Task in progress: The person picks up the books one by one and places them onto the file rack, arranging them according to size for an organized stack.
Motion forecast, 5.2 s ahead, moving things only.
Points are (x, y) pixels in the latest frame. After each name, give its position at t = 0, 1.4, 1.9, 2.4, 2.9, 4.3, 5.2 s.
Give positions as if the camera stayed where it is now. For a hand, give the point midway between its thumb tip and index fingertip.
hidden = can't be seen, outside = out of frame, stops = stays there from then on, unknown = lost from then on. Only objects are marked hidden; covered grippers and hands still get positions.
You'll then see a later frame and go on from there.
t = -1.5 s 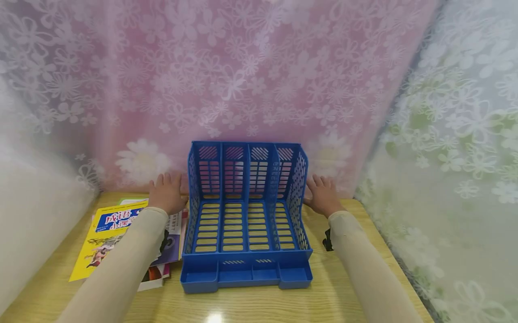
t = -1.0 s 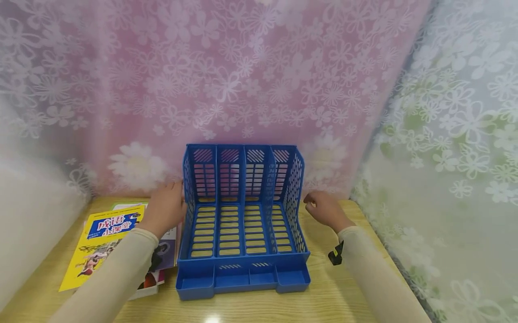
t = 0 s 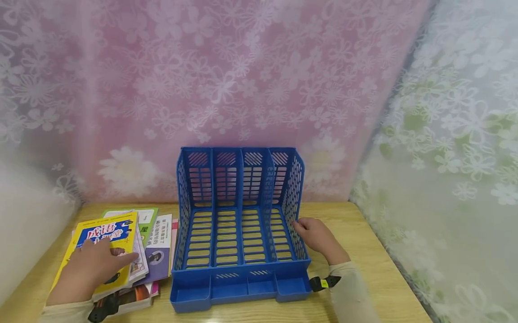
yellow book: (99, 251) (100, 253) (104, 246) (111, 247) (110, 247) (119, 216) (119, 224)
left hand: (135, 253) (137, 262) (127, 250) (145, 250) (145, 246) (120, 206) (121, 237)

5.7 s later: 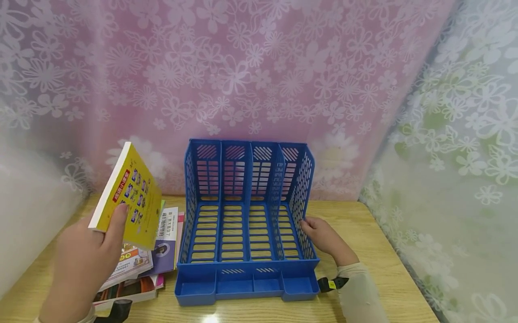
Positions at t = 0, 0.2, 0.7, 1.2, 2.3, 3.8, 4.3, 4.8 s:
yellow book: (132, 199) (142, 192) (185, 186) (210, 189) (213, 197) (211, 195) (216, 199) (216, 202)
left hand: (130, 211) (140, 207) (185, 196) (214, 185) (224, 195) (214, 205) (223, 204) (201, 214)

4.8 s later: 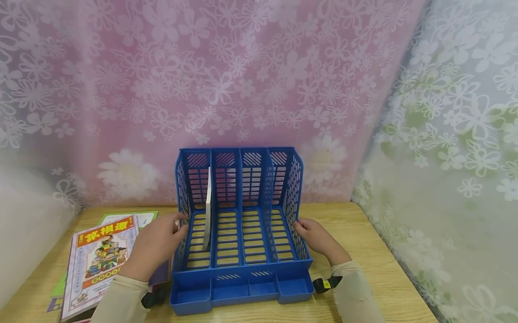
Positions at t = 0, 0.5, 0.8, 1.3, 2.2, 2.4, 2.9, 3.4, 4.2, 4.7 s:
pale lavender illustrated book: (103, 261) (103, 261) (103, 261) (103, 261) (105, 259) (112, 256) (125, 243) (150, 214) (154, 204) (154, 210)
left hand: (194, 222) (190, 238) (189, 240) (191, 240) (150, 253) (151, 254) (153, 254) (154, 218) (144, 207) (148, 221)

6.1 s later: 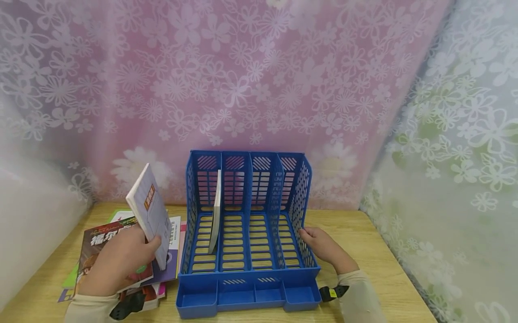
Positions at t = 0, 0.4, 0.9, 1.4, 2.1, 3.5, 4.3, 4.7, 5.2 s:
pale lavender illustrated book: (152, 214) (158, 216) (161, 216) (163, 216) (159, 215) (184, 191) (204, 216) (205, 217) (213, 217)
left hand: (166, 232) (167, 221) (169, 218) (172, 216) (166, 214) (193, 212) (210, 225) (211, 230) (211, 243)

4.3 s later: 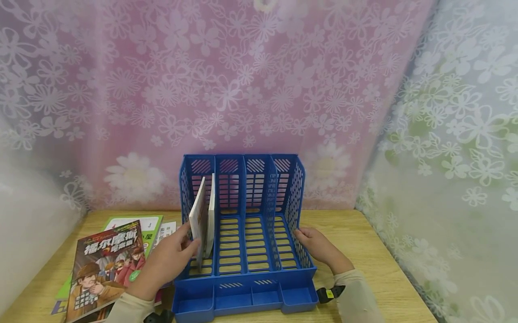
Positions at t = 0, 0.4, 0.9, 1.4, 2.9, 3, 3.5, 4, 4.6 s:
pale lavender illustrated book: (198, 221) (199, 221) (207, 221) (208, 221) (208, 215) stops
left hand: (205, 229) (205, 234) (206, 248) (211, 244) (191, 244) stops

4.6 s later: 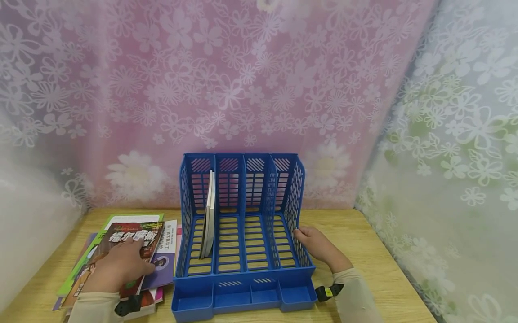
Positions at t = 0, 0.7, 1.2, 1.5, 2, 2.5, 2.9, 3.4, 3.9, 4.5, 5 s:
dark brown comic book: (118, 257) (120, 255) (123, 256) (123, 255) (123, 255) (122, 254) (124, 251) (131, 245) (157, 224) (154, 207) (153, 215)
left hand: (156, 254) (159, 253) (162, 252) (163, 254) (162, 257) (163, 259) (163, 251) (162, 240) (161, 224) (150, 204) (148, 212)

